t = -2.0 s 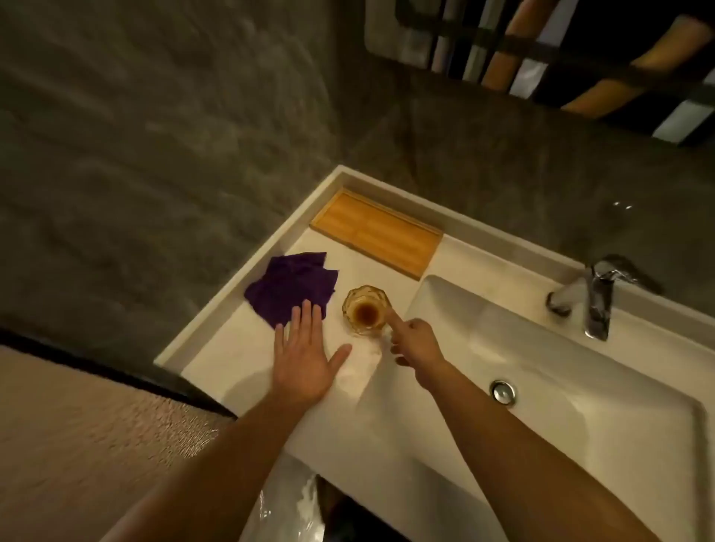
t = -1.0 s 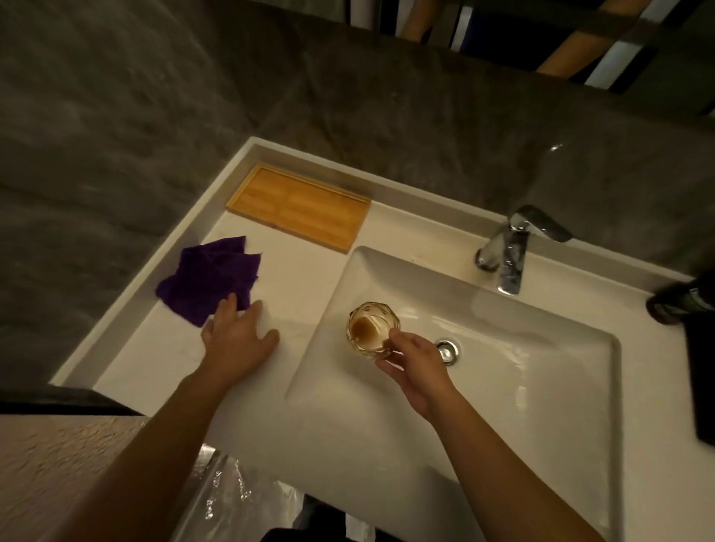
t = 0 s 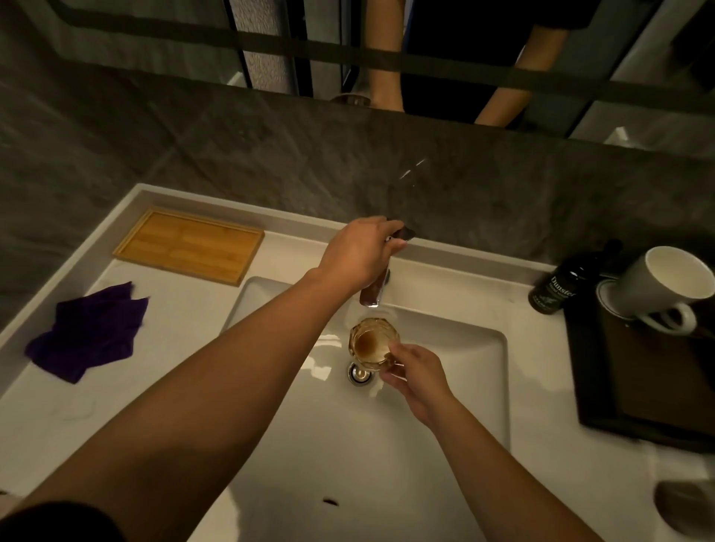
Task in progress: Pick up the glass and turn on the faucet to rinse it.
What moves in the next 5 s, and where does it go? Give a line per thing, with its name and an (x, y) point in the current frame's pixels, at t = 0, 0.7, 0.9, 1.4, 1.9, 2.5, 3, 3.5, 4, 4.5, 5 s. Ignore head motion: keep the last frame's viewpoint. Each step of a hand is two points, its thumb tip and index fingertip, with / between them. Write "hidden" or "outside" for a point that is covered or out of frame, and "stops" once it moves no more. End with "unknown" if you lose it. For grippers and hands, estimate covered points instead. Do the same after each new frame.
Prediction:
left hand: (403, 237)/(401, 221) (351, 342)/(356, 347) (355, 347)/(358, 348) (348, 348)/(355, 346) (348, 355)/(354, 354) (349, 337)/(354, 329) (357, 330)/(355, 347) (362, 304)/(360, 340) (355, 311)/(371, 328) (365, 312)/(372, 336) (358, 318)/(371, 329)
right hand: (391, 344)/(387, 352) (388, 353)/(380, 359) (395, 352)/(385, 359) (388, 354)/(378, 363) (391, 353)/(381, 363) (384, 343)/(375, 359) (387, 328)/(373, 348) (385, 320)/(364, 328) (384, 317)/(370, 327) (383, 317)/(371, 337) (380, 322)/(364, 327)

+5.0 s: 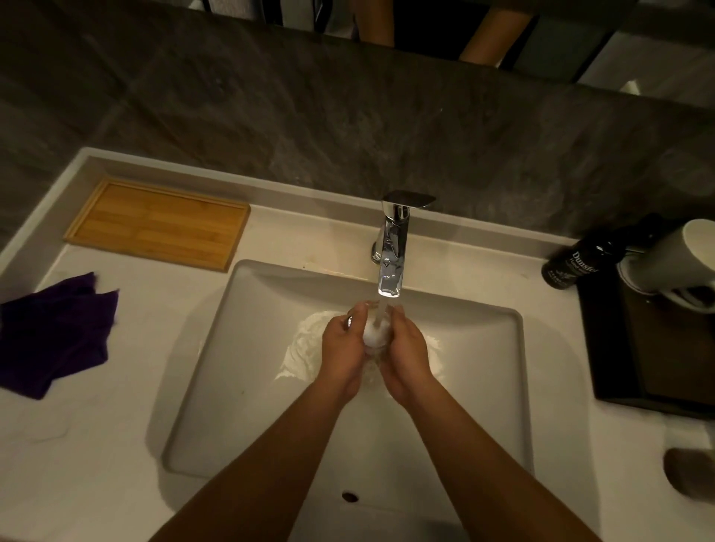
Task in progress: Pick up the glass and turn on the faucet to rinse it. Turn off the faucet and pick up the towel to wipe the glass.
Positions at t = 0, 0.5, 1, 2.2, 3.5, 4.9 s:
faceted clear glass: (378, 330) (376, 344) (378, 336) (376, 333) (373, 337) (372, 347)
left hand: (365, 305)/(378, 315) (372, 308)/(380, 329) (361, 305)/(373, 319) (361, 310)/(379, 321) (352, 313)/(369, 318) (357, 333)/(361, 330)
right hand: (388, 308)/(370, 312) (384, 314)/(369, 322) (393, 311)/(368, 317) (392, 312)/(371, 314) (388, 334)/(382, 322) (393, 344)/(389, 339)

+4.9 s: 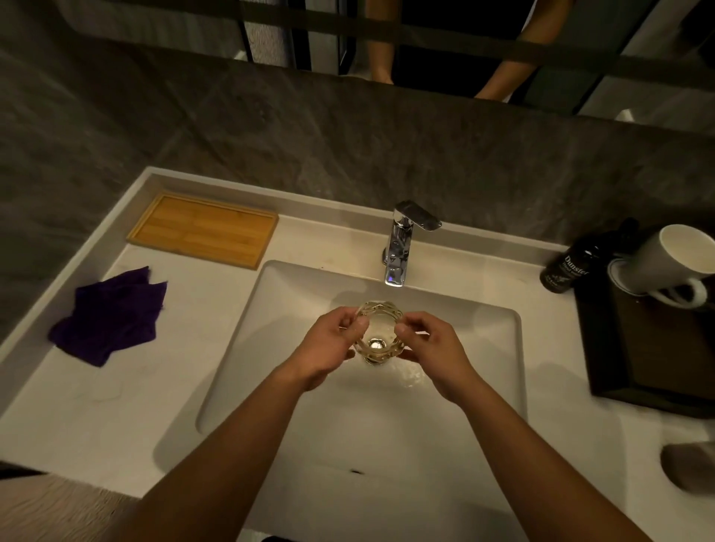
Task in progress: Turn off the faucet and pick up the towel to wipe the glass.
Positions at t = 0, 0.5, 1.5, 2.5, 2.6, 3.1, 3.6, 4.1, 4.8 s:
faceted clear glass: (379, 331) (370, 328) (340, 342) (234, 325) (225, 323) (248, 333) (243, 316) (228, 293) (246, 297)
purple towel: (111, 315) (111, 315) (111, 315) (123, 316) (150, 325) (210, 320) (214, 323) (203, 309) (211, 313)
left hand: (366, 317)/(370, 317) (354, 333)/(356, 319) (318, 362)/(314, 322) (146, 315)/(143, 318) (154, 311)/(154, 319) (205, 321)/(210, 318) (223, 308)/(228, 320) (194, 264)/(217, 282) (203, 274)/(224, 284)
right hand: (397, 329)/(394, 325) (386, 329)/(385, 314) (354, 333)/(338, 347) (248, 322)/(255, 306) (240, 318)/(246, 299) (247, 311)/(250, 298) (245, 303)/(240, 300) (230, 266)/(221, 278) (252, 263)/(224, 284)

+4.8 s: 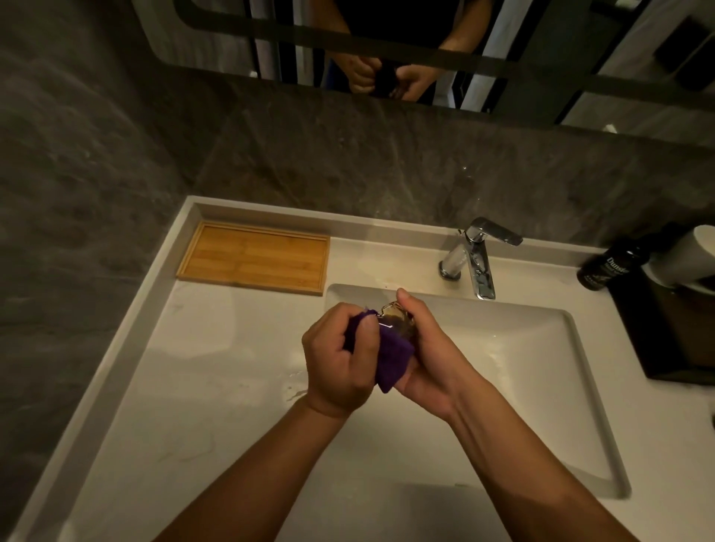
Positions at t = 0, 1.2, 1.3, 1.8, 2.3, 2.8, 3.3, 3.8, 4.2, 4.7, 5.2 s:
faceted clear glass: (392, 329) hidden hidden hidden hidden hidden hidden hidden (405, 305) (399, 301) (399, 340)
purple towel: (383, 350) (393, 349) (397, 341) (407, 326) (414, 316) (411, 305) (411, 303) (411, 307) (405, 303) (396, 296) (387, 331)
left hand: (373, 310)/(374, 317) (379, 295)/(384, 307) (387, 286)/(389, 298) (395, 275)/(396, 285) (396, 270)/(398, 272) (404, 260)/(399, 270) (400, 261)/(396, 271) (399, 268)/(394, 279) (383, 272)/(387, 277) (374, 269)/(380, 272) (406, 273)/(402, 300)
right hand: (395, 293)/(363, 317) (397, 297)/(366, 317) (400, 294)/(368, 311) (409, 285)/(377, 304) (410, 282)/(378, 299) (412, 283)/(381, 299) (406, 285)/(380, 299) (406, 286)/(379, 301) (412, 289)/(374, 307) (414, 285)/(375, 303) (418, 281)/(396, 296)

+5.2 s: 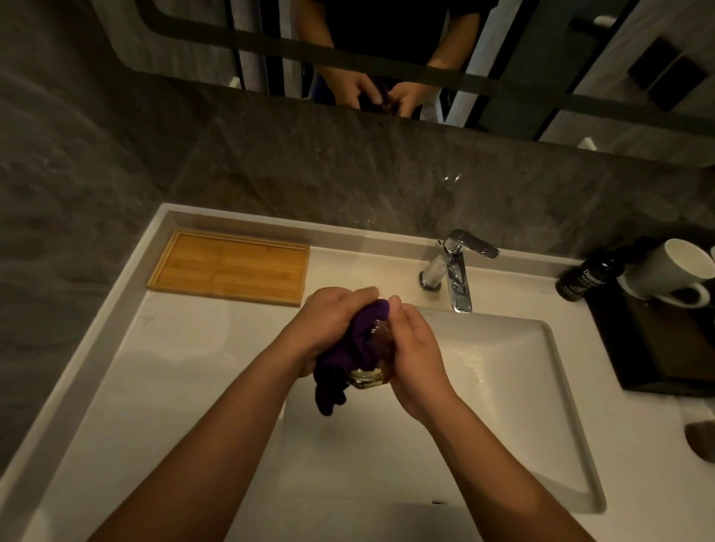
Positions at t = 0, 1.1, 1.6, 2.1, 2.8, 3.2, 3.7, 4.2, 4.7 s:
faceted clear glass: (371, 355) (370, 348) (364, 353) (359, 358) (360, 327) (363, 326) (354, 333) (349, 328) (345, 332)
purple towel: (347, 353) (349, 343) (344, 344) (341, 349) (322, 330) (330, 326) (320, 333) (314, 330) (324, 339)
left hand: (378, 288)/(375, 314) (383, 307)/(370, 294) (378, 308)/(363, 295) (380, 316)/(364, 298) (341, 306)/(306, 292) (350, 299)/(319, 284) (332, 306)/(310, 300) (323, 302)/(301, 300) (309, 304)/(308, 305)
right hand: (390, 296)/(370, 310) (394, 294)/(367, 310) (392, 297)/(365, 316) (387, 304)/(362, 322) (380, 310)/(357, 321) (381, 303)/(351, 313) (372, 316)/(344, 319) (357, 320)/(335, 320) (363, 324)/(336, 324)

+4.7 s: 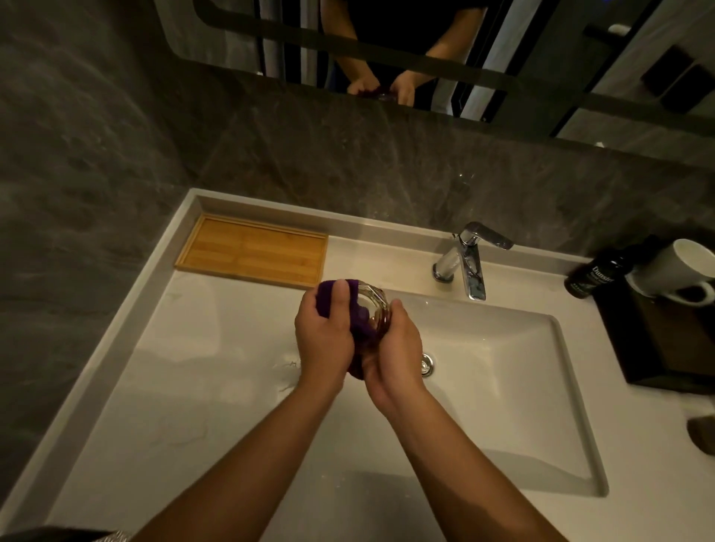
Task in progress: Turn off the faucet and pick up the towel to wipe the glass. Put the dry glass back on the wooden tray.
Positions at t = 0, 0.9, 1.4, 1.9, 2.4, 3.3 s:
faceted clear glass: (369, 310) (339, 323) (300, 315) (276, 273) (262, 246) (259, 249)
purple towel: (349, 315) (330, 359) (251, 346) (192, 327) stops
left hand: (337, 281)/(334, 284) (308, 304)/(336, 309) (233, 316)/(244, 310) (224, 340)/(216, 313) (227, 340)/(200, 309) (227, 339)/(201, 310)
right hand: (385, 303)/(360, 302) (363, 315)/(348, 307) (324, 308)/(313, 311) (296, 269)/(291, 274) (279, 242)/(277, 253) (273, 238)/(284, 250)

